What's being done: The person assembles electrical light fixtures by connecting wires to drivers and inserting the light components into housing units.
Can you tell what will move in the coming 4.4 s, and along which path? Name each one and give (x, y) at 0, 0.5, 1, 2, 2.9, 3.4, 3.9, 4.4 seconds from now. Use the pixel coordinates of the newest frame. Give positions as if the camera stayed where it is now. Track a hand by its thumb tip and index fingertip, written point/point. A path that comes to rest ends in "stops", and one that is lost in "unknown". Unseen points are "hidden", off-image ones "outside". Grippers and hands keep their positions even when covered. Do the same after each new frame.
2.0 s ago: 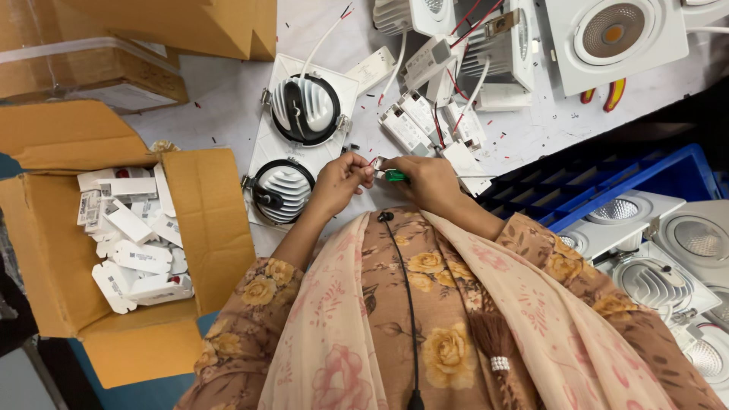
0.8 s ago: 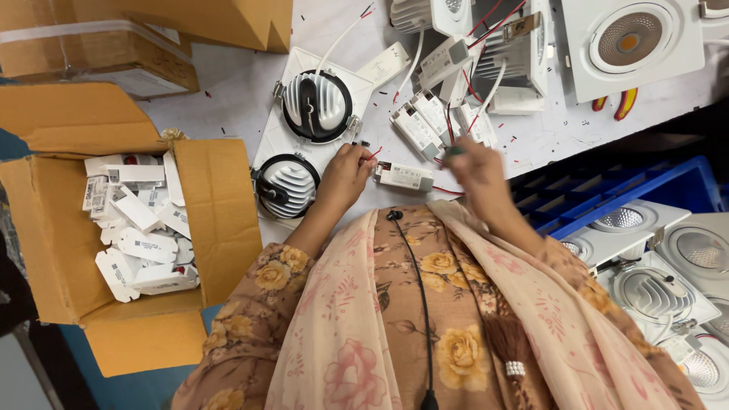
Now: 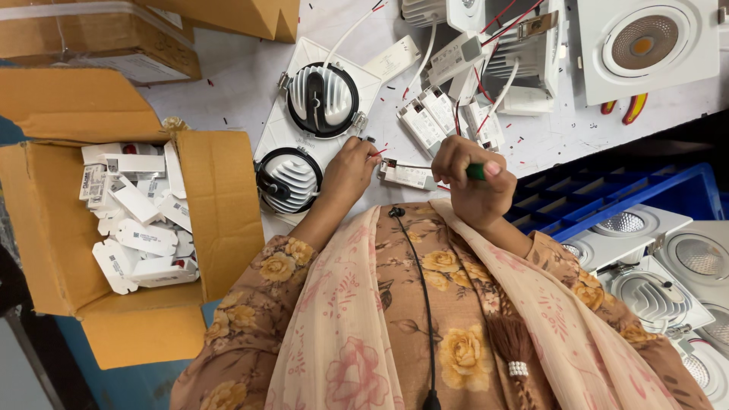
green-handled screwdriver: (469, 171) (466, 170) (464, 170) (452, 176) (450, 179) (449, 181) (466, 169) (461, 175)
right hand: (493, 166)/(467, 187) (488, 164)/(464, 186) (483, 165)/(459, 188) (468, 171)/(452, 193) (464, 177)/(451, 196) (461, 180)/(452, 195) (487, 162)/(456, 184) (483, 170)/(456, 191)

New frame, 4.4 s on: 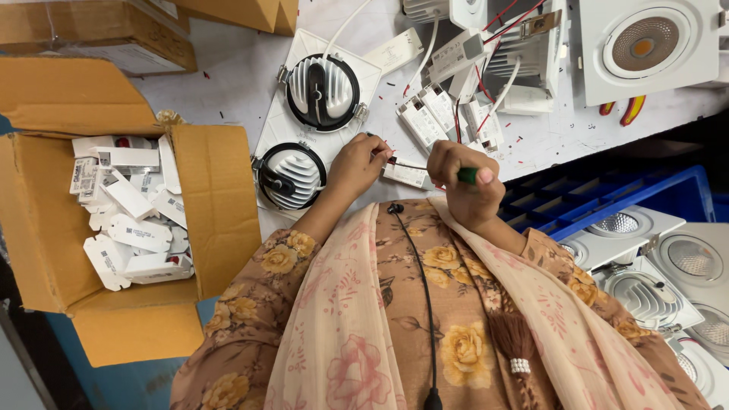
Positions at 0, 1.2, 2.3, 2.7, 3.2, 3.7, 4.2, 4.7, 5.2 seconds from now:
green-handled screwdriver: (464, 174) (452, 179) stops
left hand: (389, 152)/(385, 154) (393, 158)/(389, 157) (379, 160)/(382, 156) (371, 158)/(380, 157) (381, 160)/(380, 152) (375, 158)/(379, 152) (374, 158)/(377, 155) (377, 163)/(383, 160) (386, 161)/(387, 157)
right hand: (487, 169)/(458, 190) (469, 176)/(449, 193) stops

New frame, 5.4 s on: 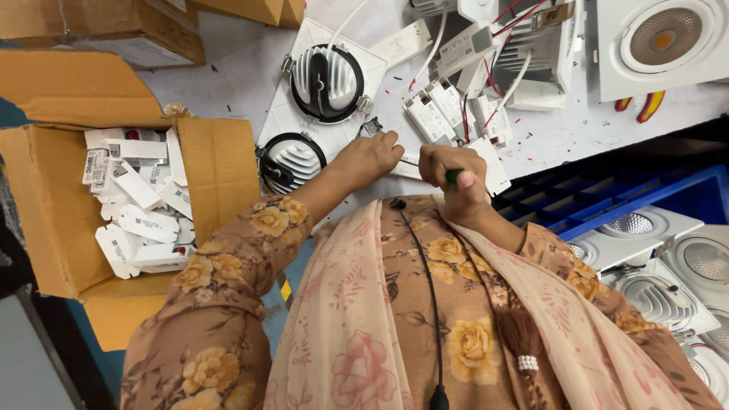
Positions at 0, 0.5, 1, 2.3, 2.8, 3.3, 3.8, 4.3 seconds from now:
green-handled screwdriver: (450, 175) (507, 155) (527, 163) (418, 157) (412, 158) (413, 160) (416, 159) (435, 181)
small grey terminal cover: hidden (380, 141) (385, 140) hidden hidden hidden hidden (408, 166)
left hand: (386, 157)/(387, 155) (356, 143)/(366, 135) (377, 148)/(381, 136) (378, 156)/(378, 154) (377, 158)/(382, 155) (398, 156)/(397, 150) (402, 161)/(396, 152) (406, 179)/(403, 157)
right hand: (469, 171)/(452, 187) (490, 150)/(495, 165) (498, 162)/(518, 163) (402, 163)/(402, 144) (402, 166)/(408, 152) (399, 164)/(410, 157) (399, 171)/(410, 155) (420, 186)/(432, 164)

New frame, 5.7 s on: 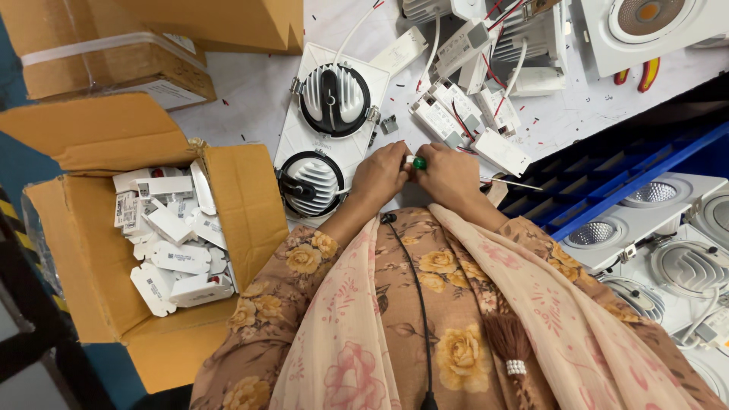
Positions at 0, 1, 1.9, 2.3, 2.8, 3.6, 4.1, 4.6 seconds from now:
green-handled screwdriver: (421, 164) (449, 183) (491, 166) (489, 164) (475, 185) (451, 187) (451, 184) (437, 175)
white LED driver: (415, 164) (416, 186) (419, 191) (401, 199) stops
white LED driver: (500, 153) (500, 153) (456, 169) (421, 168) (430, 155) (424, 165) (423, 168) (413, 155)
white twin downlight fixture with cables: (323, 140) (323, 140) (323, 140) (323, 140) (323, 140) (323, 140) (308, 172) (297, 183)
left hand: (406, 171)/(403, 158) (412, 191)/(397, 180) (439, 202)/(427, 158) (409, 189)/(404, 157) (412, 167)/(418, 137) (324, 10)/(322, 14) (346, 37)/(349, 39) (387, 119)/(387, 116)
right hand: (409, 166)/(422, 162) (427, 182)/(436, 172) (460, 188)/(459, 160) (457, 178)/(460, 147) (451, 190)/(459, 168) (443, 189)/(432, 165) (446, 185)/(433, 165) (432, 178)/(423, 154)

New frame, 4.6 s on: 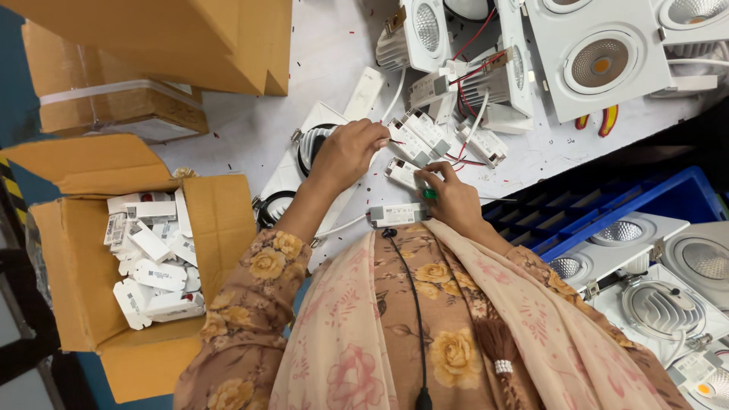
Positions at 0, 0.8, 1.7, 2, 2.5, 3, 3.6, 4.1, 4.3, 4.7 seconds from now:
green-handled screwdriver: (431, 195) (440, 174) (431, 174) (434, 168) (439, 167) (439, 171) (442, 183) (437, 176) (435, 168) (437, 165)
left hand: (383, 141)/(383, 138) (397, 158)/(401, 153) (402, 170)/(400, 161) (400, 165)/(399, 161) (406, 172)/(406, 168) (404, 174)/(405, 171) (403, 170)/(401, 166) (404, 177)/(400, 170) (403, 181)/(401, 176) (404, 180)/(403, 179)
right hand: (426, 199)/(417, 175) (418, 176)/(422, 153) (408, 172)/(411, 165) (410, 172)/(413, 171) (417, 169)/(416, 179) (423, 176)/(418, 185) (417, 178)/(422, 165) (416, 177)/(421, 176) (417, 177)/(419, 183) (423, 175)/(427, 182)

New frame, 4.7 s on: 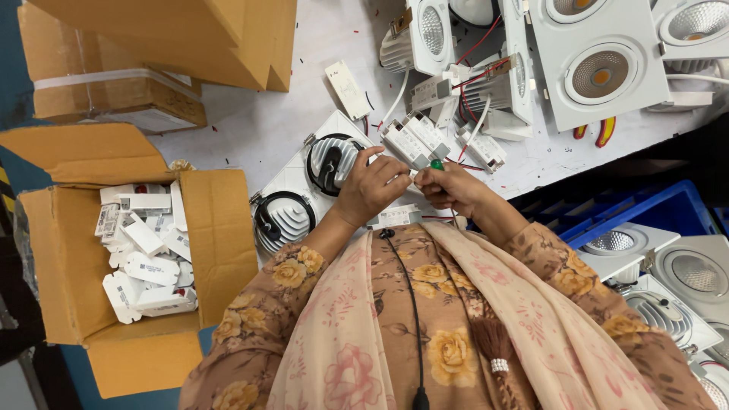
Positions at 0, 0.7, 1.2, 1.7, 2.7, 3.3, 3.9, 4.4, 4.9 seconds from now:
green-handled screwdriver: (437, 167) (438, 181) (436, 180) (439, 165) (437, 179) (442, 163) (449, 173) (437, 184) (433, 168)
left hand: (405, 181)/(404, 180) (408, 170)/(404, 164) (410, 181)/(403, 174) (407, 175)/(404, 170) (412, 175)/(414, 166) (406, 165)/(405, 169) (411, 167)/(406, 160) stops
right hand: (423, 177)/(427, 184) (425, 175)/(419, 163) (417, 178)/(424, 176) (422, 174)/(423, 181) (428, 176)/(428, 171) (425, 170)/(426, 177) (428, 165)/(427, 151) (430, 177)/(418, 166) (429, 166)/(426, 159)

